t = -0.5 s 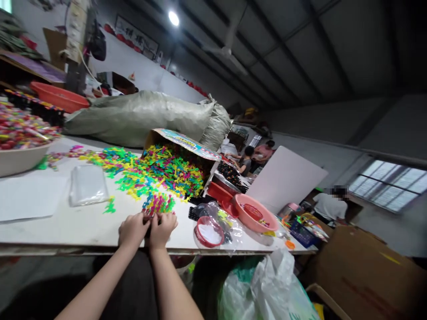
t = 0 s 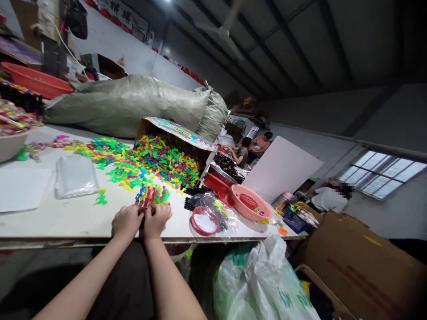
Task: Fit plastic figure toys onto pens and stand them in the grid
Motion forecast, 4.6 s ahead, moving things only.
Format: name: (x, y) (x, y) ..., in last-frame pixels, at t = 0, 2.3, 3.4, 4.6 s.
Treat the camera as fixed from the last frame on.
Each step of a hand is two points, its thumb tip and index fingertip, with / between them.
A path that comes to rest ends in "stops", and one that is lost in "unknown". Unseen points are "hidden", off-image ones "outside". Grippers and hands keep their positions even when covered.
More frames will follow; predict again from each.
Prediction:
green plastic figure toy: (101, 196) hidden hidden (101, 251)
left hand: (142, 212)/(140, 211) (117, 200)/(120, 191) (113, 198)/(119, 188) (112, 255)/(107, 242)
right hand: (150, 207)/(150, 209) (205, 194)/(200, 190) (170, 209)/(171, 209) (166, 254)/(164, 255)

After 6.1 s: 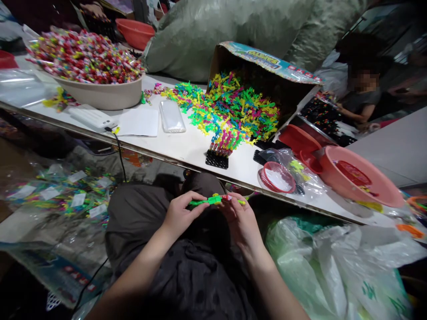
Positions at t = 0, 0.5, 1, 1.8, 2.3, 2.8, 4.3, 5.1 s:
green plastic figure toy: (207, 202) (209, 200) (208, 203) (211, 207) (211, 207) (208, 194) (212, 218) (212, 220)
pen with red end: (234, 200) (232, 199) (232, 201) (230, 204) (231, 202) (227, 186) hidden hidden
left hand: (206, 203)/(205, 202) (207, 205)/(208, 201) (205, 207)/(207, 204) (209, 210)/(210, 207) (211, 211)/(212, 207) (205, 201)/(208, 198) (214, 224)/(214, 226) (210, 228)/(214, 226)
right hand: (233, 198)/(230, 195) (231, 197)/(229, 195) (227, 200)/(226, 198) (226, 204)/(226, 202) (225, 202)/(226, 200) (221, 188)/(223, 186) unknown

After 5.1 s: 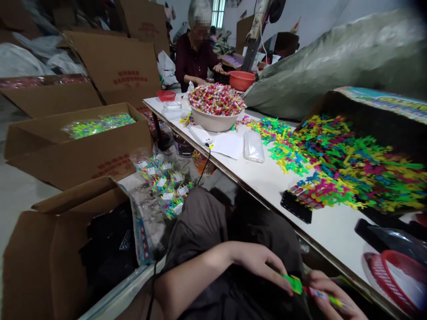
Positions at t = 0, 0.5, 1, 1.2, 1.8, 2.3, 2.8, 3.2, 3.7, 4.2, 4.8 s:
black grid pen stand: (296, 206) (296, 206) (296, 206) (296, 206) (296, 206) (314, 215) (322, 222) (321, 220) (317, 221) (304, 217) (290, 209)
green plastic figure toy: (292, 284) (277, 236) (303, 208) (298, 207) (310, 212) (379, 255) (391, 243) (374, 231) (351, 226) (329, 216) hidden
pen with red end: hidden (302, 264) (301, 236) (300, 232) (305, 229) (342, 243) (347, 230) (335, 221) (328, 221) (309, 210) hidden
left hand: (294, 296)/(290, 294) (270, 231)/(282, 256) (298, 235)/(294, 229) (299, 235)/(295, 230) (315, 232)/(310, 228) (306, 221)/(309, 220) (311, 220)/(313, 209) (310, 222)/(316, 216) (313, 220)/(314, 215) (308, 211)/(307, 209) (304, 203)/(299, 203)

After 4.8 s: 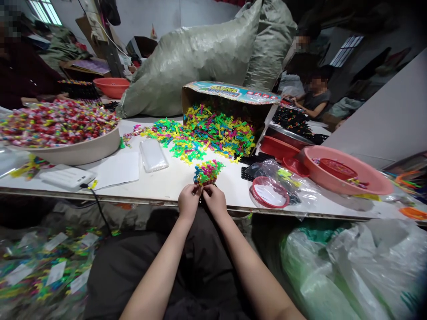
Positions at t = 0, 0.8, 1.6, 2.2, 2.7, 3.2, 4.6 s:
left hand: (201, 186)/(200, 188) (200, 186)/(200, 187) (200, 186)/(200, 188) (201, 185)/(199, 187) (202, 185)/(200, 188) (196, 193)/(197, 191) (206, 189)/(202, 190)
right hand: (204, 190)/(202, 190) (206, 183)/(205, 182) (206, 184)/(205, 182) (215, 185)/(211, 183) (204, 189)/(204, 189) (206, 190)/(208, 191) (209, 192)/(208, 192)

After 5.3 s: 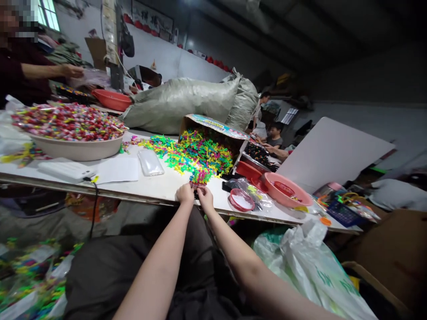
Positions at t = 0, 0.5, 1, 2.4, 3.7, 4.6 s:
yellow plastic figure toy: hidden hidden hidden hidden (173, 170) (209, 224)
left hand: (193, 188)/(191, 188) (192, 186)/(191, 189) (193, 187)/(191, 190) (187, 181)/(182, 183) (176, 171)/(173, 166) (212, 216)/(212, 225)
right hand: (199, 189)/(198, 187) (197, 183)/(197, 184) (198, 183)/(197, 183) (210, 183)/(210, 176) (207, 185)/(205, 185) (230, 232)/(229, 235)

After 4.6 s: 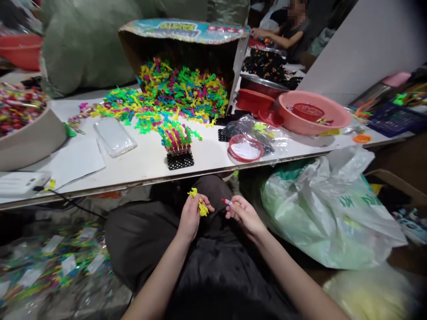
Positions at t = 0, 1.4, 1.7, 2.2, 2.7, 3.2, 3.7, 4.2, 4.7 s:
black grid pen stand: (180, 159) (180, 159) (180, 159) (180, 159) (180, 159) (180, 159) (180, 159) (180, 159) (194, 156)
yellow plastic figure toy: (199, 203) (201, 213) (202, 212) (203, 211) (200, 211) (202, 213) (199, 216) (205, 210) (247, 171)
pen with red end: (230, 204) (223, 218) (227, 218) (227, 217) (224, 210) (225, 211) (220, 213) (222, 207) (243, 188)
left hand: (200, 194)/(204, 200) (204, 214)/(201, 211) (205, 212)/(203, 210) (206, 211)/(203, 208) (210, 213)/(204, 209) (210, 214)/(204, 212) (208, 217)/(201, 215) (203, 214)/(200, 193) (191, 181)/(191, 165)
right hand: (230, 203)/(230, 202) (220, 219)/(213, 217) (223, 219)/(216, 215) (223, 219)/(217, 215) (222, 214)/(216, 209) (222, 214)/(216, 211) (218, 217)/(212, 216) (220, 209)/(218, 206) (240, 189)/(241, 186)

